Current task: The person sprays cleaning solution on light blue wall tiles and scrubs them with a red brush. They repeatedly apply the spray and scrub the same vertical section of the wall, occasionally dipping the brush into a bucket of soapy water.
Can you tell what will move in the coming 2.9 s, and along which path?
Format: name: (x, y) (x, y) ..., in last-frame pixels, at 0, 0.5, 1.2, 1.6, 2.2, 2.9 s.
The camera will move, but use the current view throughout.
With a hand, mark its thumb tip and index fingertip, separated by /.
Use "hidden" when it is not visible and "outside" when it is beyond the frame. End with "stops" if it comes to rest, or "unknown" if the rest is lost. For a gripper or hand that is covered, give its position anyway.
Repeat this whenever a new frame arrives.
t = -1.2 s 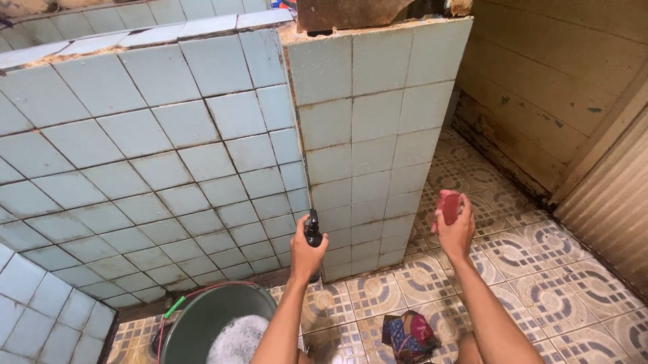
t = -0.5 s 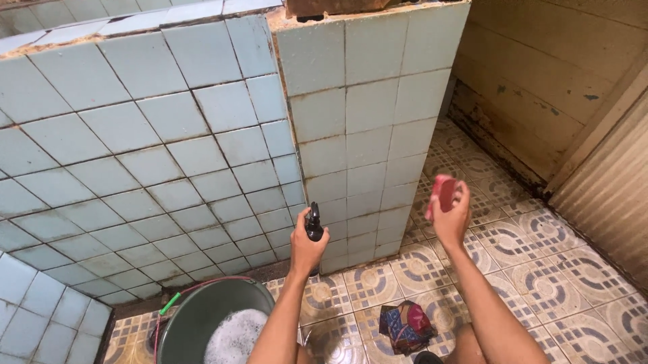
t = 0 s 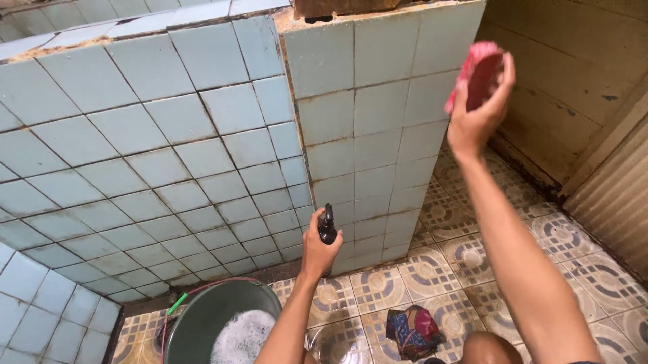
dark blue spray bottle with black trigger: (326, 236) (318, 146) (301, 121) (307, 116) (303, 112) (296, 114)
red scrub brush: (480, 78) (396, 55) (461, 53) (417, 50) (462, 38) (466, 28)
left hand: (340, 232)/(328, 212) (333, 137)/(319, 107) (319, 109)/(303, 81) (326, 104)/(310, 73) (322, 100)/(307, 71) (315, 102)/(298, 72)
right hand: (466, 80)/(510, 58) (390, 68)/(415, 34) (448, 64)/(487, 28) (404, 63)/(439, 22) (448, 48)/(492, 9) (454, 38)/outside

